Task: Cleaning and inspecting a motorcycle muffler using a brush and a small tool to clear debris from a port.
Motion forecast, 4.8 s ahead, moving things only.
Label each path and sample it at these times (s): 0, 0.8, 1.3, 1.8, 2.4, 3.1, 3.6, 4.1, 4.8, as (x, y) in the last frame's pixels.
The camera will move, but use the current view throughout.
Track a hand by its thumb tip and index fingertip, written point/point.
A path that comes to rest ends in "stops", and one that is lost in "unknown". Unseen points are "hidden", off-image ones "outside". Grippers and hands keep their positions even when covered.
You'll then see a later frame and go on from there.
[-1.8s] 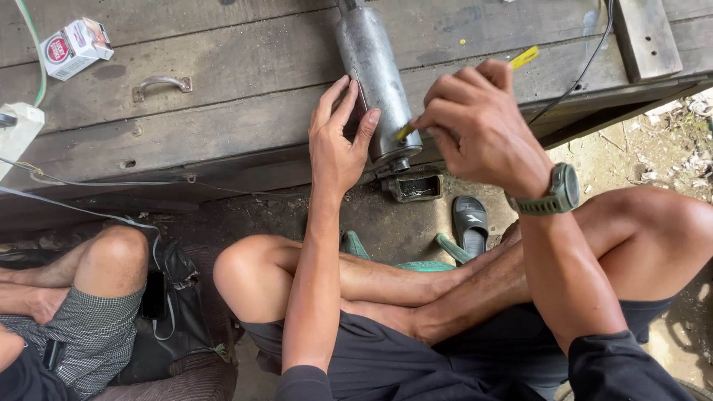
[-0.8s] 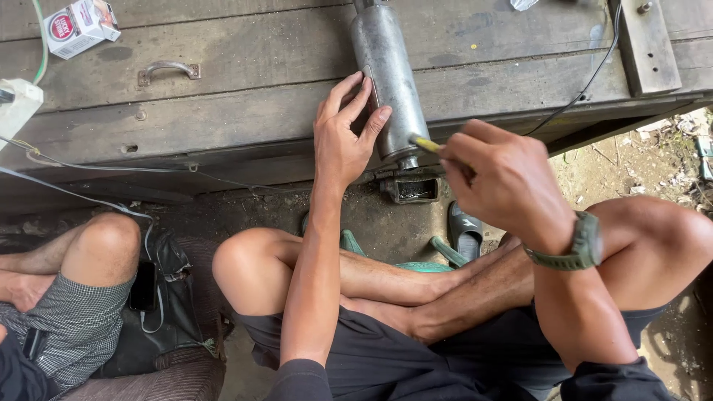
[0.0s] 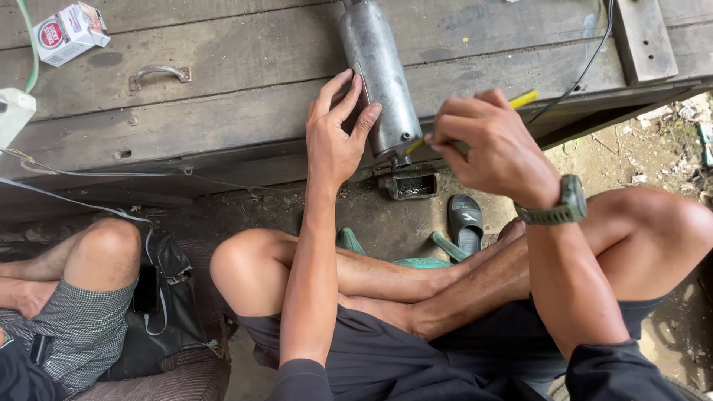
yellow-handled wire brush: (468, 126) (492, 100) (459, 98) (462, 125) (465, 131) (463, 129) (462, 135) (463, 121) (455, 131)
right hand: (433, 140)/(438, 149) (466, 120)/(463, 118) (427, 110)/(426, 124) (445, 123)/(442, 128) (462, 131)/(455, 137) (455, 132)/(449, 133) (431, 144)/(426, 141) (424, 121)/(424, 124) (429, 138)/(424, 136)

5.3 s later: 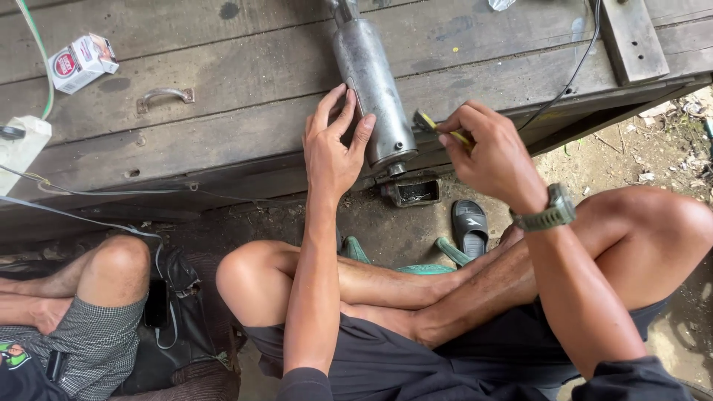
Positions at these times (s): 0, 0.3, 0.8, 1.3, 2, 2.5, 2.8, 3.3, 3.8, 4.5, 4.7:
yellow-handled wire brush: (455, 135) (462, 147) (441, 138) (446, 140) stops
left hand: (374, 119)/(356, 90) (375, 117)/(356, 89) (373, 115)/(358, 87) (370, 112)/(357, 87) (372, 111)/(369, 83) stops
right hand: (447, 140)/(446, 135) (450, 153)/(453, 145) (443, 142)/(441, 142) (437, 145)/(440, 140) (446, 150)/(449, 145) (442, 148)/(440, 142) (441, 151)/(436, 135) (445, 148)/(440, 136) (441, 146)/(436, 131) (446, 143)/(440, 133) (441, 143)/(433, 129)

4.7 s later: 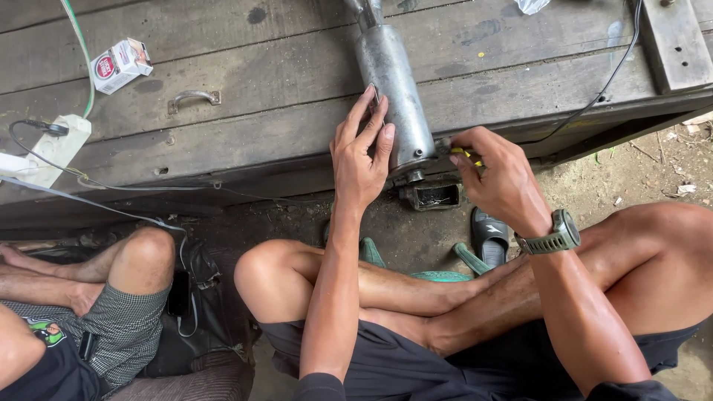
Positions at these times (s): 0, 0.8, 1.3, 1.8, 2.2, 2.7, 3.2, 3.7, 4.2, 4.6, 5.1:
yellow-handled wire brush: (467, 155) (469, 156) (466, 148) (498, 106) (497, 105) (485, 138) (472, 153) (477, 150) (493, 154) (470, 170) (478, 169)
right hand: (460, 157)/(451, 143) (463, 159)/(454, 145) (451, 148)/(445, 137) (461, 127)/(448, 133) (460, 129)/(449, 138) (474, 142)/(477, 136) (463, 156)/(463, 156) (454, 148)/(457, 154) (473, 165)/(471, 157) (433, 168)/(442, 177) (448, 171)/(451, 175)

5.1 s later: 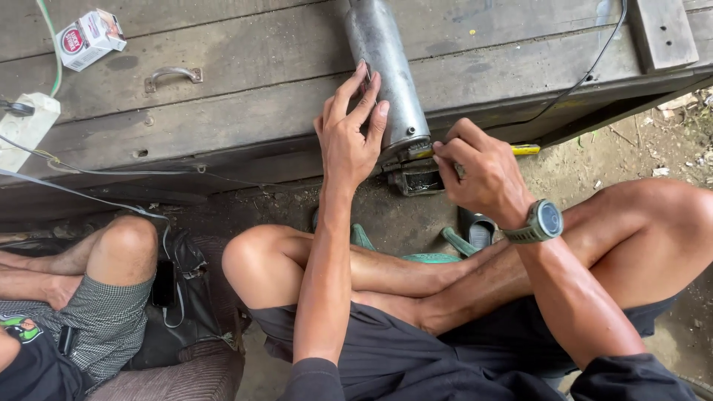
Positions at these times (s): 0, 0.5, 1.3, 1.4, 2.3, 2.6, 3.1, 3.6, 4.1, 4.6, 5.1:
yellow-handled wire brush: (471, 151) (485, 147) (473, 147) (458, 150) (468, 151) (459, 152) (467, 151) (475, 80) outside stops
left hand: (389, 106)/(382, 78) (390, 107)/(382, 82) (390, 108)/(384, 81) (390, 108)/(384, 81) (391, 108)/(385, 81) (390, 107)/(383, 81) (392, 110)/(384, 84) (386, 105)/(380, 79) outside outside unknown
right hand: (441, 154)/(444, 158) (461, 152)/(453, 145) (438, 148)/(445, 156) (420, 149)/(427, 158) (434, 151)/(442, 161) (423, 156)/(431, 165) (433, 156)/(440, 164) (470, 80)/(467, 67) (437, 0)/outside stops

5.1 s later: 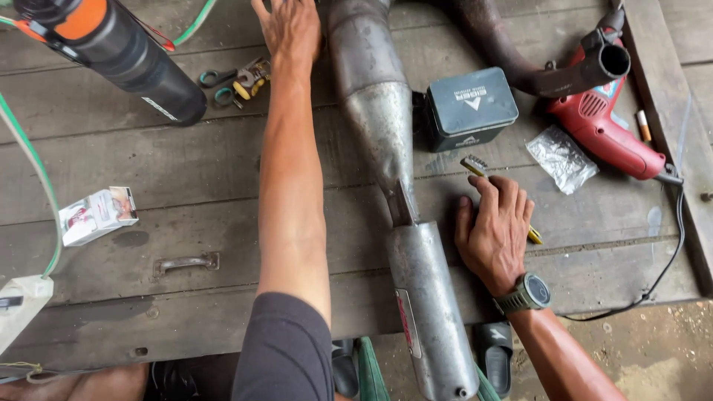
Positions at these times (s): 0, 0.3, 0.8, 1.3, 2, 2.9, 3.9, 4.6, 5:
yellow-handled wire brush: (502, 199) (502, 193) (507, 199) (515, 205) (625, 384) outside outside (515, 376) (515, 384)
right hand: (464, 198)/(475, 177) (467, 195)/(477, 172) (473, 196)/(482, 178) (479, 200)/(484, 186) (588, 392)/(611, 352) (686, 385)/outside outside (482, 367)/(479, 366) (481, 374)/(478, 372)

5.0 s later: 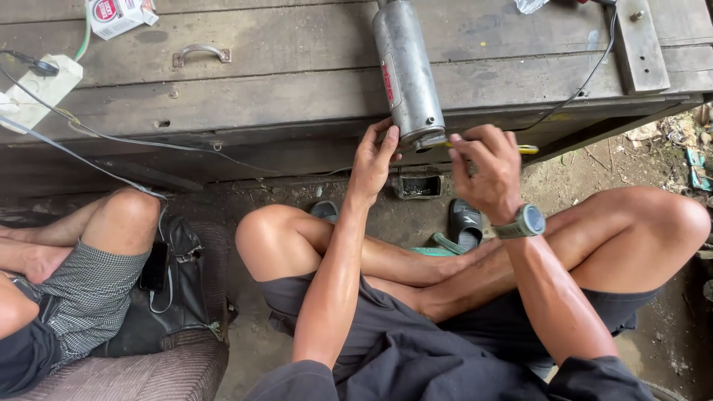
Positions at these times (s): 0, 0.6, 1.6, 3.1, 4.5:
yellow-handled wire brush: (477, 146) (471, 150) (419, 169) (413, 169) (413, 165)
right hand: (451, 146)/(449, 144) (446, 147)/(442, 145) (418, 170)/(413, 166) (413, 170)/(405, 173) (412, 167)/(405, 172)

